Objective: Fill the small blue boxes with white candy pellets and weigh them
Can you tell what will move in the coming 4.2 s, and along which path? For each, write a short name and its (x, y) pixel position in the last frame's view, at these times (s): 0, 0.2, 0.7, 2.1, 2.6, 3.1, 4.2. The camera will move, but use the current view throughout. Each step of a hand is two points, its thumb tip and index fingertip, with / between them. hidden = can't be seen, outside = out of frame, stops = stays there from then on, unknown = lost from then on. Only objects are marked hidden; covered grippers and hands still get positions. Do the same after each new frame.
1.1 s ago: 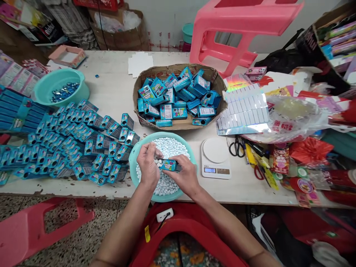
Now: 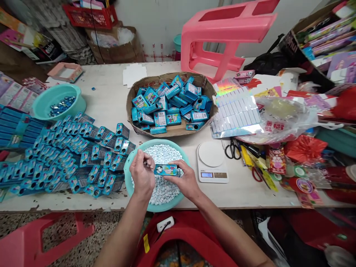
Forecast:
small blue candy box: (166, 170) (189, 164) (217, 154) stops
small blue candy box: hidden hidden hidden (181, 179) (160, 181) (158, 189) (174, 192)
left hand: (142, 150)/(149, 158) (158, 155)/(157, 154) (156, 111)/(152, 102) (155, 157)/(155, 160) (143, 159)/(145, 162) (138, 160)/(143, 166) (153, 176)/(156, 177)
right hand: (165, 177)/(170, 165) (189, 170)/(193, 160) (218, 154)/(225, 150) (176, 183)/(182, 174) (155, 185)/(158, 175) (150, 192)/(156, 180) (168, 201)/(170, 188)

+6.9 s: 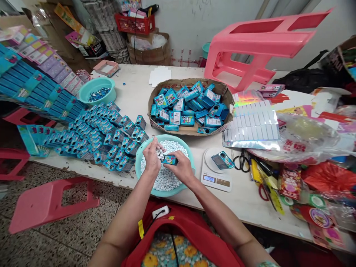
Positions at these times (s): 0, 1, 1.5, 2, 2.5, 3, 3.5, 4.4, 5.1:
small blue candy box: (222, 160) (222, 160) (222, 160) (223, 157) (176, 159) (195, 158) (223, 160) (226, 161) (124, 180)
small blue candy box: (169, 159) (176, 161) (203, 191) (205, 193) stops
left hand: (156, 138)/(158, 148) (154, 137)/(157, 143) (167, 146)/(168, 148) (168, 146)/(169, 151) (164, 136)/(168, 149) (163, 139)/(164, 148) (169, 152)/(167, 150) (229, 165)/(237, 155) (126, 183)/(121, 180)
right hand: (165, 164)/(167, 156) (180, 168)/(186, 158) (209, 195)/(213, 190) (225, 157)/(231, 154) (174, 163)/(177, 155) (195, 161)/(199, 154) (226, 164)/(235, 158) (236, 212)/(237, 206) (209, 199)/(218, 182)

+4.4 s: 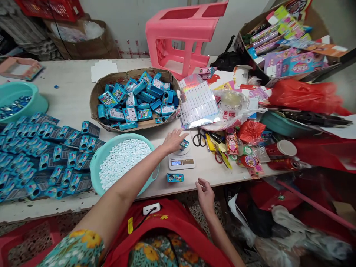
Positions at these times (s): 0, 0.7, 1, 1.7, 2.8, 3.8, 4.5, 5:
small blue candy box: (183, 144) (79, 204) (80, 194) stops
small blue candy box: (175, 178) (176, 179) (176, 179) (167, 167) (142, 161) (181, 143) stops
small blue candy box: (128, 126) (128, 126) (128, 126) (128, 126) (128, 126) (129, 131) (143, 161) (149, 185)
left hand: (184, 146)/(189, 136) (81, 206)/(74, 206) (81, 198)/(68, 194) (132, 157)/(131, 158) (107, 151)/(110, 157) (116, 126)/(126, 125) (121, 159)/(128, 149) (126, 159)/(123, 156)
right hand: (198, 184)/(199, 179) (175, 183)/(181, 165) (173, 184)/(174, 176) (158, 174)/(163, 165) (132, 166)/(136, 155) (160, 147)/(171, 134) (142, 161)/(143, 154) (143, 186)/(147, 178)

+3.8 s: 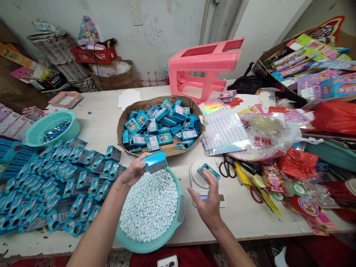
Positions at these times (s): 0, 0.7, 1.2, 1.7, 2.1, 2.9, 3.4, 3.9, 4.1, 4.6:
small blue candy box: (155, 162) (170, 203) (180, 241) (168, 213) (154, 213) (152, 206) (150, 205) (169, 204) (168, 203) (157, 207)
left hand: (147, 161)/(154, 156) (152, 204)/(156, 186) (149, 192)/(144, 188) unknown
right hand: (193, 188)/(206, 172) (175, 208)/(172, 193) (177, 247)/(179, 230) (164, 224)/(168, 210) (151, 221)/(152, 210) (146, 216)/(149, 201) (145, 213)/(148, 199) (166, 213)/(170, 197) (167, 213)/(171, 198) (154, 215)/(157, 202)

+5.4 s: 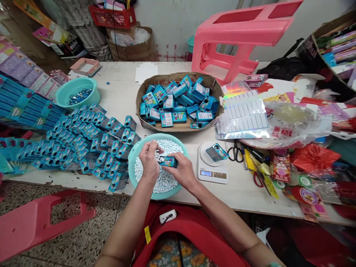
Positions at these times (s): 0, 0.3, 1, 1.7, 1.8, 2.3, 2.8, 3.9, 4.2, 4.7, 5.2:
small blue candy box: (216, 153) (216, 153) (216, 153) (216, 153) (216, 153) (220, 154) (197, 156) (219, 156) stops
small blue candy box: (167, 162) (167, 162) (175, 164) (214, 196) (214, 193) (206, 189) stops
left hand: (154, 143)/(156, 148) (154, 143)/(157, 148) (155, 140)/(157, 143) (213, 153)/(213, 153) (220, 148)/(219, 149) (220, 153)/(217, 153) (175, 140)/(181, 145) (161, 153)/(161, 158) (167, 157)/(167, 155) (210, 151)/(206, 152) (218, 155)/(215, 154)
right hand: (163, 168)/(166, 159) (163, 166)/(165, 157) (176, 170)/(181, 159) (222, 202)/(226, 193) (222, 199)/(227, 192) (212, 193)/(223, 183) (198, 160)/(200, 150) (217, 157)/(224, 153) (232, 162)/(240, 156) (234, 196)/(232, 193) (219, 202)/(221, 188)

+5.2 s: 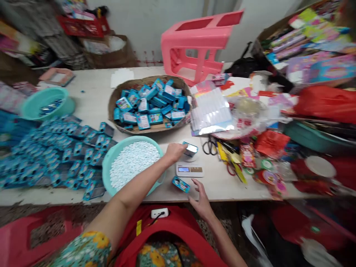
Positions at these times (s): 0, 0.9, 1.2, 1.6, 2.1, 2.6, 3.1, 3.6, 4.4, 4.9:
small blue candy box: (190, 150) (63, 190) stops
small blue candy box: (181, 185) (190, 146) (189, 146) (189, 146) (189, 145) (145, 163) (146, 160) (172, 151) (189, 149) (189, 149)
small blue candy box: (172, 125) (172, 125) (172, 125) (172, 125) (172, 125) (172, 125) (172, 125) (172, 125) (175, 122) (153, 171)
left hand: (187, 150)/(186, 150) (75, 185)/(67, 197) unknown
right hand: (190, 194)/(192, 181) (187, 147)/(193, 141) (206, 157)/(207, 153) (207, 160)/(206, 158) (188, 147)/(194, 143) (140, 167)/(142, 158) (142, 164)/(144, 156) (170, 154)/(174, 148) (204, 173)/(207, 167) (155, 171)/(155, 155)

